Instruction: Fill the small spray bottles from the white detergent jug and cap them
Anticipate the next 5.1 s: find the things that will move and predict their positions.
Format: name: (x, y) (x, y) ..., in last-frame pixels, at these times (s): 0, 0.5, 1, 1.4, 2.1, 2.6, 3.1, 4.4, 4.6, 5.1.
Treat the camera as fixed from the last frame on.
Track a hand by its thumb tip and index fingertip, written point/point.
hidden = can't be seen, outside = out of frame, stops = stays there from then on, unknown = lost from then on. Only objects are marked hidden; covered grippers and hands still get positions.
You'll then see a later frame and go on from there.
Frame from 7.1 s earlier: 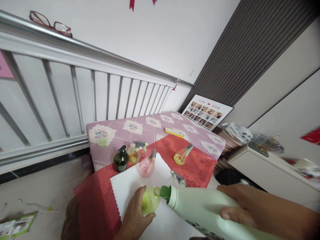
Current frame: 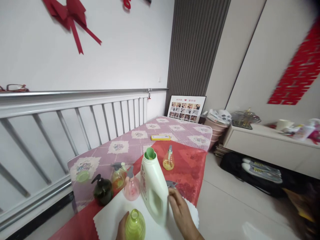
yellow-green ribbed spray bottle: hidden hidden hidden (136, 224) (136, 223) (136, 223) (135, 227) (133, 228) (134, 227) (132, 231)
grey and green trigger spray head: (171, 185) (171, 185) (195, 182) (196, 189) (153, 186) (130, 202) (131, 213) (128, 216) (129, 213) (131, 210)
right hand: (168, 192)/(165, 190) (173, 185)/(176, 186) (192, 186)/(191, 188) (182, 192)/(185, 192) (144, 189)/(147, 177) (128, 210)/(128, 203) (130, 219)/(127, 212) (134, 225)/(127, 218) (133, 224)/(126, 218) (130, 222)/(136, 218)

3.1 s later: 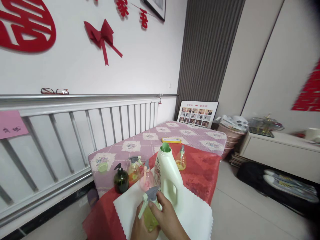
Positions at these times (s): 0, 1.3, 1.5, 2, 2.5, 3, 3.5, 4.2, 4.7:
yellow-green ribbed spray bottle: (151, 216) (149, 217) (150, 216) (149, 218) (148, 218) (148, 218) (148, 218) (153, 220) (156, 221)
grey and green trigger spray head: (151, 195) (149, 198) (150, 195) (150, 194) (150, 192) (153, 194) (153, 194) (152, 195) (160, 198)
right hand: (150, 201)/(147, 196) (153, 207)/(148, 200) (153, 205)/(147, 199) (149, 205)/(155, 202) (154, 205)/(148, 192) (150, 205)/(155, 199) (152, 204)/(152, 199) (153, 208)/(151, 200) (162, 214)/(157, 202)

